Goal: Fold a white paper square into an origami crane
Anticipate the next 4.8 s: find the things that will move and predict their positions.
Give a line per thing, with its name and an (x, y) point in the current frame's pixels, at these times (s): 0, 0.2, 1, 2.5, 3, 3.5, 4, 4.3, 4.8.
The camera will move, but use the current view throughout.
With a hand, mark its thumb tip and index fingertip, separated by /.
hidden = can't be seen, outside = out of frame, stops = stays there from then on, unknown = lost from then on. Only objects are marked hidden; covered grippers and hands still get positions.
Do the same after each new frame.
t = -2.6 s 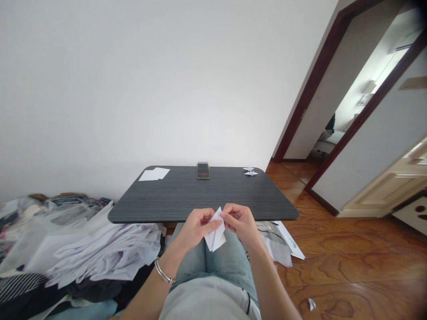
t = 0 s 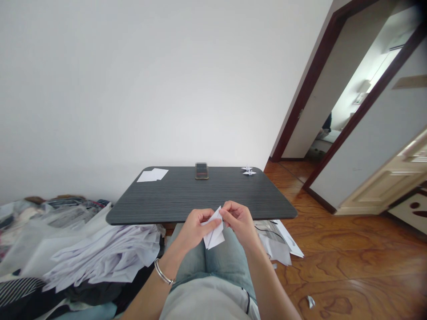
folded white origami paper: (214, 230) (215, 230) (214, 229) (213, 208) (209, 198) (207, 207) stops
left hand: (223, 220)/(219, 228) (223, 219)/(219, 229) (221, 218)/(217, 228) (206, 208)/(209, 204) (210, 207)/(209, 201) (209, 209)/(202, 193) (204, 208)/(209, 202) stops
right hand: (219, 210)/(223, 217) (220, 209)/(225, 217) (226, 199)/(219, 210) (217, 207)/(218, 214) (216, 210)/(207, 206) (217, 209)/(211, 208) (217, 214)/(211, 206) stops

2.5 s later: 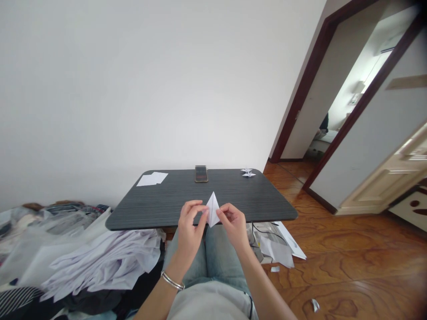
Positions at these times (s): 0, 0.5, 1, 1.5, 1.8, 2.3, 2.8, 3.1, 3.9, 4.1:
folded white origami paper: (213, 211) (209, 201) (207, 210) (208, 212) (209, 212) (209, 212) (208, 211) stops
left hand: (206, 211)/(209, 207) (210, 210)/(209, 204) (209, 212)/(202, 196) (204, 211)/(209, 205) (204, 211)/(209, 204) (205, 211)/(210, 204) (204, 210)/(210, 204) (205, 210)/(211, 204) (213, 218)/(211, 203) (211, 215)/(208, 203)
right hand: (217, 210)/(218, 217) (216, 213)/(207, 209) (217, 212)/(211, 211) (217, 217)/(211, 209) (216, 218)/(211, 210) (216, 218)/(211, 209) (215, 218)/(211, 207) (216, 219)/(212, 209) (222, 211)/(220, 205) (220, 210)/(220, 208)

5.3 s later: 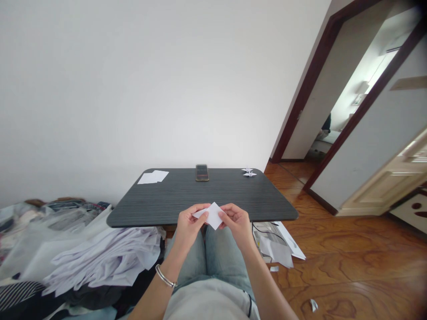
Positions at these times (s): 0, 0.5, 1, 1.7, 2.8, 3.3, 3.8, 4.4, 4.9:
left hand: (210, 212)/(211, 206) (209, 213)/(211, 212) (211, 213)/(211, 214) (210, 215)/(213, 220) (213, 213)/(212, 210) (215, 217)/(214, 212) (208, 213)/(212, 216) (209, 214)/(212, 220) (209, 215)/(213, 214)
right hand: (218, 212)/(218, 212) (220, 213)/(217, 213) (221, 213)/(218, 213) (217, 212)/(217, 221) (219, 214)/(215, 214) (221, 213)/(220, 212) (223, 213)/(221, 213) (223, 209)/(219, 212) (220, 211)/(219, 220)

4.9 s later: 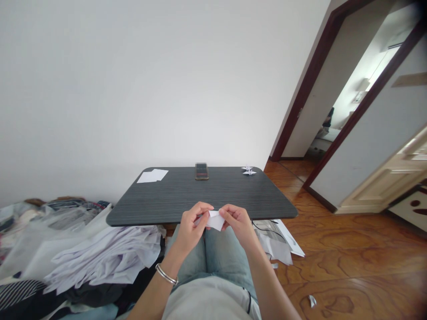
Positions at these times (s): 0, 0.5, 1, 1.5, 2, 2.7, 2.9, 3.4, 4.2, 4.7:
left hand: (209, 213)/(213, 213) (209, 215)/(214, 218) (210, 210)/(209, 206) (213, 209)/(211, 212) (214, 211)/(210, 210) (212, 209)/(210, 212) (211, 208)/(209, 211) (210, 208)/(209, 208) (214, 213)/(207, 213) (211, 210)/(203, 215)
right hand: (220, 210)/(219, 218) (218, 211)/(217, 217) (220, 210)/(217, 212) (219, 212)/(215, 213) (219, 211)/(216, 215) (218, 210)/(214, 214) (221, 209)/(214, 211) (219, 211)/(219, 218) stops

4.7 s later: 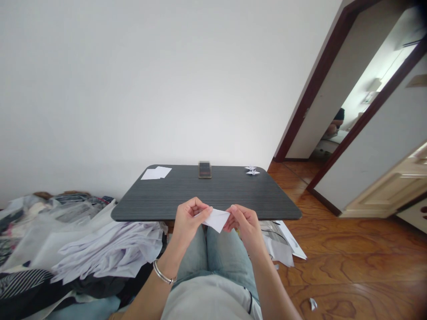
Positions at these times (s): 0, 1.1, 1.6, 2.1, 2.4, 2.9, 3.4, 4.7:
left hand: (215, 209)/(206, 213) (215, 214)/(218, 215) (212, 214)/(215, 217) (212, 214)/(216, 217) (213, 214)/(217, 219) (219, 216)/(215, 209) (218, 213)/(215, 211) (215, 206)/(212, 202)
right hand: (230, 205)/(224, 218) (225, 209)/(223, 220) (232, 204)/(223, 218) (225, 209)/(226, 221) (222, 210)/(224, 220) stops

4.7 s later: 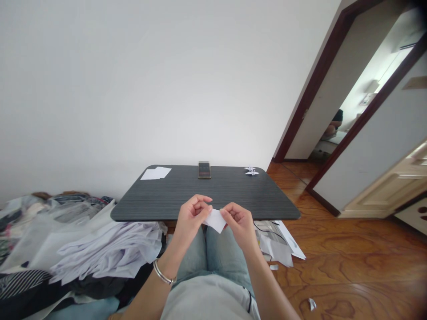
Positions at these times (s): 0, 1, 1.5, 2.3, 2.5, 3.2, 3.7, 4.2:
left hand: (214, 206)/(211, 202) (216, 212)/(216, 207) stops

